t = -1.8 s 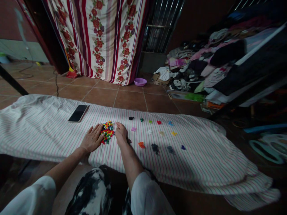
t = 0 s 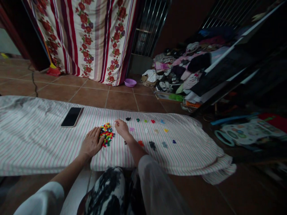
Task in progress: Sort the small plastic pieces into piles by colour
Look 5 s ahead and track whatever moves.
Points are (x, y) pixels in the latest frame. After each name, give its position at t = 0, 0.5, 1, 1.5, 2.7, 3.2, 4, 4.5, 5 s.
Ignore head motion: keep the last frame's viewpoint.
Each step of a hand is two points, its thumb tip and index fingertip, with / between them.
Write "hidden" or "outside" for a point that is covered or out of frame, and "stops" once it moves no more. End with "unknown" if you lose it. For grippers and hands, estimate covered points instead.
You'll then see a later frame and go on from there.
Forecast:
small white plastic piece: (115, 122) (142, 124) (149, 130) (148, 130) hidden hidden hidden hidden hidden
right hand: (117, 124)/(114, 122) (144, 126)/(141, 124) (151, 132)/(147, 130) (151, 133)/(146, 130) (146, 129)/(144, 126) (116, 138)/(113, 138) (110, 138)/(109, 139) stops

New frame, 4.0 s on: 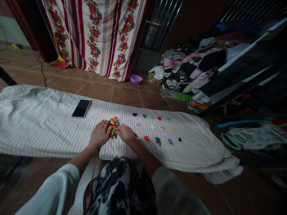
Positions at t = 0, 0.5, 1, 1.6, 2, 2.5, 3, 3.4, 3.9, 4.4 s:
small white plastic piece: hidden hidden hidden (122, 129) (146, 126) (155, 126) (153, 126) hidden hidden hidden
right hand: (117, 131)/(116, 132) (117, 131)/(116, 132) (116, 130)/(116, 131) (124, 131)/(120, 129) (147, 127)/(143, 125) (157, 127)/(154, 124) (154, 129)/(152, 125) (153, 128)/(151, 125) (153, 128)/(151, 124) (156, 128)/(152, 125)

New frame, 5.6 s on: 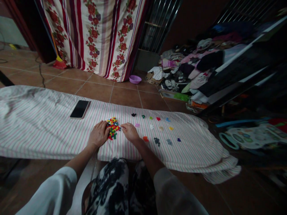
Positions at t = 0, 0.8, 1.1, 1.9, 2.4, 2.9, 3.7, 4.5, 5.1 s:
small dark grey plastic piece: hidden (120, 127) (122, 127) (155, 139) hidden hidden hidden hidden hidden
right hand: (123, 129)/(119, 127) (122, 128)/(119, 128) (123, 129)/(121, 127) (158, 140)/(155, 137) (154, 141)/(152, 137) (155, 141)/(152, 139) (145, 140)/(140, 137) (120, 132)/(118, 129) (120, 133)/(119, 132)

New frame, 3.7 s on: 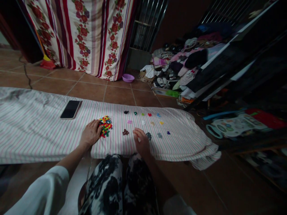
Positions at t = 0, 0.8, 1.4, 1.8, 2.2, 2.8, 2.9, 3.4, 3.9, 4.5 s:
small dark grey plastic piece: hidden hidden (111, 131) (113, 132) (139, 133) (152, 138) (152, 138) hidden hidden hidden
right hand: (136, 135)/(132, 133) (114, 130)/(111, 127) (113, 130)/(112, 130) (114, 134)/(112, 131) (140, 135)/(138, 132) (151, 141)/(152, 137) (151, 141)/(151, 136) (150, 139)/(150, 136) (150, 137)/(149, 134) (112, 139)/(110, 137)

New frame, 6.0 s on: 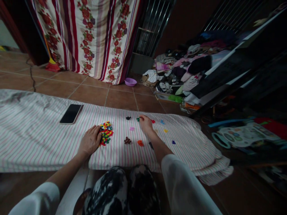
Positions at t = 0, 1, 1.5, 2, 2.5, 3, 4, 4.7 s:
small red plastic piece: hidden hidden hidden hidden hidden (113, 132) (124, 130) (139, 134)
right hand: (142, 119)/(138, 117) (141, 118)/(137, 115) (120, 129)/(116, 130) (114, 134)/(112, 133) (114, 133)/(111, 133) (114, 132)/(111, 130) (127, 132)/(123, 130) (140, 136)/(137, 133)

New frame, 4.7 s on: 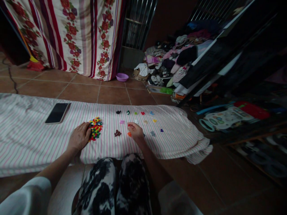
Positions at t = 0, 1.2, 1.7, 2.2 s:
small red plastic piece: (129, 125) hidden (146, 114) (145, 114)

